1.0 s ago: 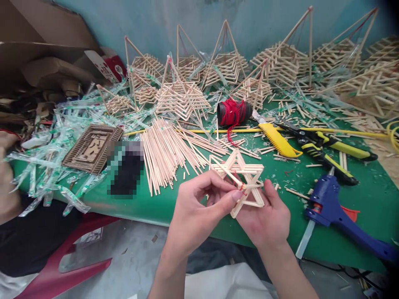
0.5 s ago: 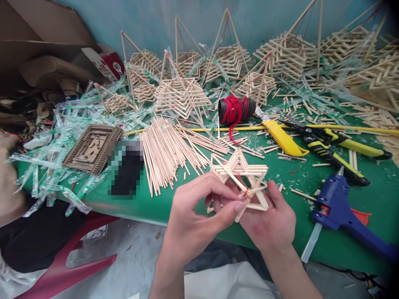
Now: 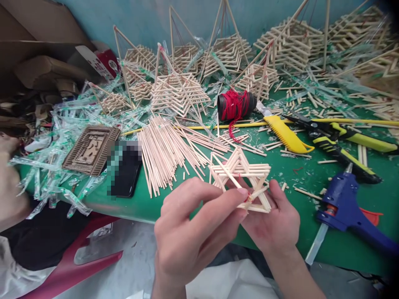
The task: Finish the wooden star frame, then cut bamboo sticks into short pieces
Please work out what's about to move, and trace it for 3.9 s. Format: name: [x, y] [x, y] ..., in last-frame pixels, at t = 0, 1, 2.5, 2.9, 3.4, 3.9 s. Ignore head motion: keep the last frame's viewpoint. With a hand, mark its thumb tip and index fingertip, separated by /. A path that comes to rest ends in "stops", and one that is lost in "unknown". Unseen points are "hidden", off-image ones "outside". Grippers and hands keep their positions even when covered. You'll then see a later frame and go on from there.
left hand: [236, 205]/[248, 197] [242, 200]/[250, 200] [230, 188]/[215, 191] [223, 196]/[232, 186] [234, 204]/[245, 200] [226, 200]/[236, 207]

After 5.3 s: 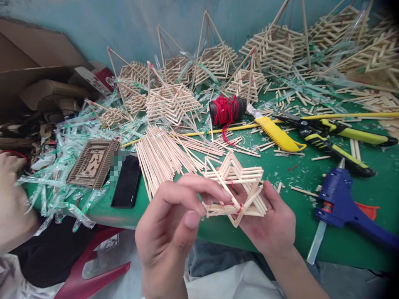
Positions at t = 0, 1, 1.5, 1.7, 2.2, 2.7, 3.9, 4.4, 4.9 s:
left hand: [202, 210]/[209, 220] [226, 209]/[234, 210] [209, 230]/[209, 230] [214, 221]/[212, 224] [228, 214]/[234, 217] [207, 231]/[210, 237] [205, 232]/[217, 236] [200, 199]/[208, 203] [193, 197]/[196, 204]

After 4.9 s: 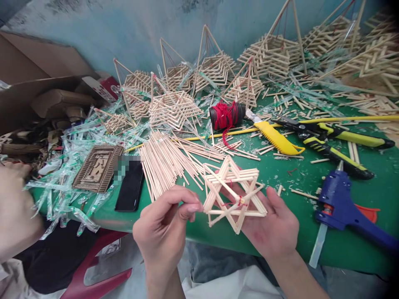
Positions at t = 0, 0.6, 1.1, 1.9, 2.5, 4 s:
left hand: [195, 200]/[198, 207] [198, 206]/[187, 201] [195, 206]/[193, 211] [160, 176]/[177, 206] [195, 187]/[192, 187] [237, 218]/[238, 220]
right hand: [264, 184]/[240, 176] [265, 183]/[241, 176] [265, 183]/[240, 178] [265, 183]/[240, 176] [263, 184]/[240, 175] [264, 185]/[241, 185]

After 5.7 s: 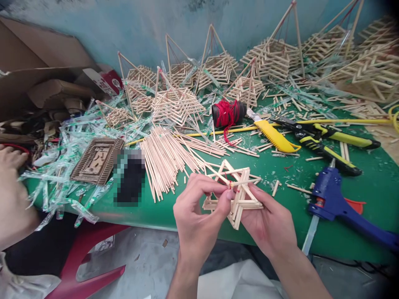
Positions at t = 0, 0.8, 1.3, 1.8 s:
right hand: [250, 185]/[239, 174] [265, 199]/[249, 182] [261, 207]/[250, 184] [263, 212]/[255, 183]

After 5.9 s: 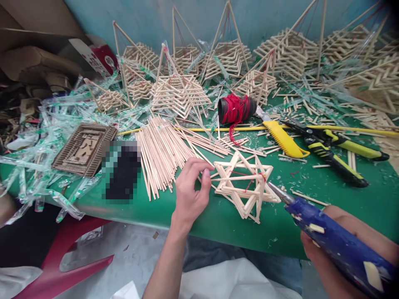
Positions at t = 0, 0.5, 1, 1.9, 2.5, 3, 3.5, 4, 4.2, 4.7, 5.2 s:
left hand: [207, 170]/[215, 173] [215, 177]/[222, 178] [216, 180]/[223, 181] [216, 178]/[223, 181] [217, 180]/[223, 181] stops

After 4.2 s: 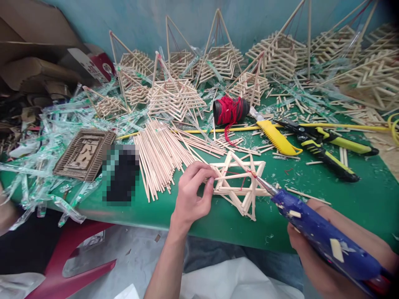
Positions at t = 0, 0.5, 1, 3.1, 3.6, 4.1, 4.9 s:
blue hot glue gun: [318, 231] [318, 230] [319, 230] [337, 235] [350, 218] [363, 201] [363, 201]
left hand: [213, 178]/[219, 181] [213, 179]/[220, 181] [214, 180]/[221, 181] [206, 174]/[209, 166] [213, 178]/[218, 180] [220, 183]/[222, 186] [221, 194]/[224, 196]
right hand: [293, 222]/[327, 257] [294, 215]/[293, 227] [296, 222]/[327, 251] [312, 230]/[323, 229] unknown

